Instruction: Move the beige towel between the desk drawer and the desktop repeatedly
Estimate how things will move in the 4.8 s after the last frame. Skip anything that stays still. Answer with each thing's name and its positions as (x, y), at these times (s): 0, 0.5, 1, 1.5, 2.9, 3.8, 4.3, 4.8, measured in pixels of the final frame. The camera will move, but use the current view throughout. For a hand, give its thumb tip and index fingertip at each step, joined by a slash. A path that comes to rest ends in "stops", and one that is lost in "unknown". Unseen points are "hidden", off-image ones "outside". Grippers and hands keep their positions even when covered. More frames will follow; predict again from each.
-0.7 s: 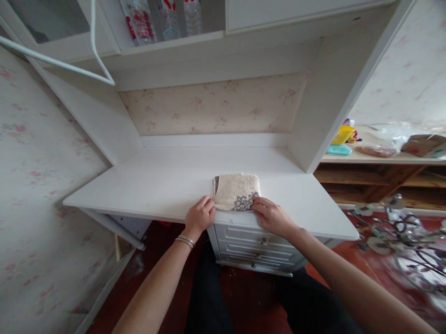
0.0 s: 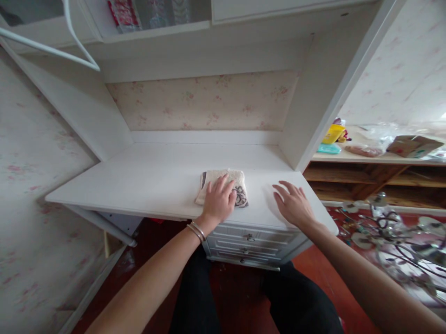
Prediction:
beige patterned towel: (222, 187) (216, 184) stops
left hand: (233, 192)/(235, 182) (240, 181)/(237, 171) (247, 190)/(242, 179) (177, 181)/(175, 178) (173, 189)/(173, 186) stops
right hand: (276, 194)/(273, 188) (293, 193)/(293, 193) stops

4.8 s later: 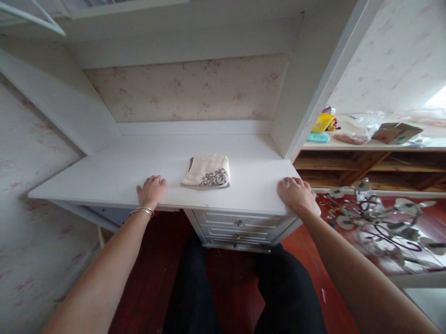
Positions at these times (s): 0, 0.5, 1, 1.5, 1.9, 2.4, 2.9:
right hand: (282, 181)/(282, 180) (282, 181)/(282, 181) (282, 181)/(283, 180) (282, 181)/(283, 180) (283, 182)/(283, 181) (243, 229)/(242, 222) (237, 226)/(235, 227)

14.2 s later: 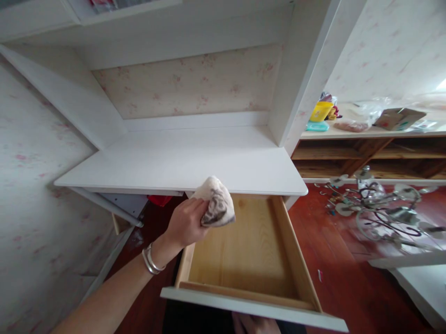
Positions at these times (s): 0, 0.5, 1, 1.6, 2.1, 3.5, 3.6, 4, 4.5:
beige patterned towel: (215, 202) (207, 210) (197, 229) (243, 288) (293, 279) (270, 223) (252, 210) (173, 259) (194, 274)
white-fronted wooden drawer: (245, 255) (245, 255) (245, 255) (245, 255) (245, 255) (245, 255) (242, 248) (241, 214) (236, 203)
left hand: (210, 217)/(210, 214) (203, 209)/(208, 207) (185, 243)/(197, 232) (237, 292)/(247, 273) (299, 282)/(295, 273) (254, 219)/(267, 206) (239, 220)/(243, 197) (160, 248)/(163, 240) (184, 264)/(185, 257)

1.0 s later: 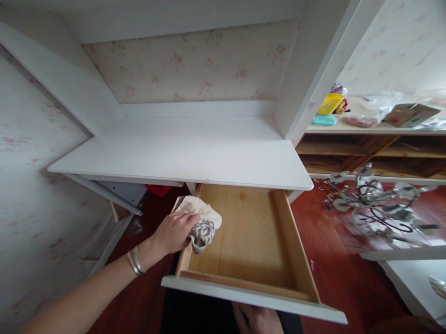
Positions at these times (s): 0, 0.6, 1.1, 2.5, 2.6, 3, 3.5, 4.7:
beige patterned towel: (199, 221) (246, 281) (298, 274) (277, 217) (260, 204) (174, 250) (195, 264) (208, 193)
white-fronted wooden drawer: (246, 248) (246, 248) (246, 248) (246, 248) (245, 241) (244, 207) (239, 195) (236, 184)
left hand: (186, 234)/(199, 223) (240, 285)/(250, 266) (305, 277)/(299, 267) (260, 213)/(274, 200) (245, 214)/(250, 190) (161, 240)/(164, 231) (185, 255)/(186, 247) (211, 188)/(208, 182)
right hand: (239, 307)/(233, 303) (240, 306)/(236, 307) (240, 308)/(235, 317) (240, 297)/(234, 301) (241, 284)/(234, 287) (236, 225)/(234, 227) (234, 197)/(233, 198) (294, 162)/(300, 164)

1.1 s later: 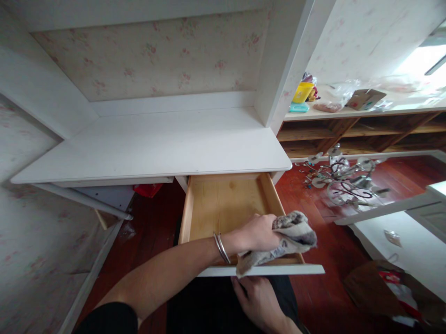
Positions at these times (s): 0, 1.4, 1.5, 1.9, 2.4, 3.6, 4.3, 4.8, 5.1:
beige patterned towel: (282, 238) (262, 194) (245, 184) (171, 239) (193, 251) (198, 184) (254, 179) (248, 193) (223, 196)
white-fronted wooden drawer: (236, 225) (236, 225) (236, 220) (232, 191) (227, 182) (223, 170) stops
left hand: (288, 239)/(283, 233) (247, 194)/(258, 180) (233, 194)/(236, 173) (156, 231)/(158, 224) (182, 244)/(182, 238) (200, 179)/(197, 174) (253, 173)/(254, 168) (248, 188)/(248, 185) (224, 190)/(221, 187)
right hand: (238, 279)/(234, 288) (237, 271)/(232, 275) (236, 259)/(231, 264) (228, 210)/(226, 213) (223, 185)/(223, 187) (274, 147)/(280, 148) stops

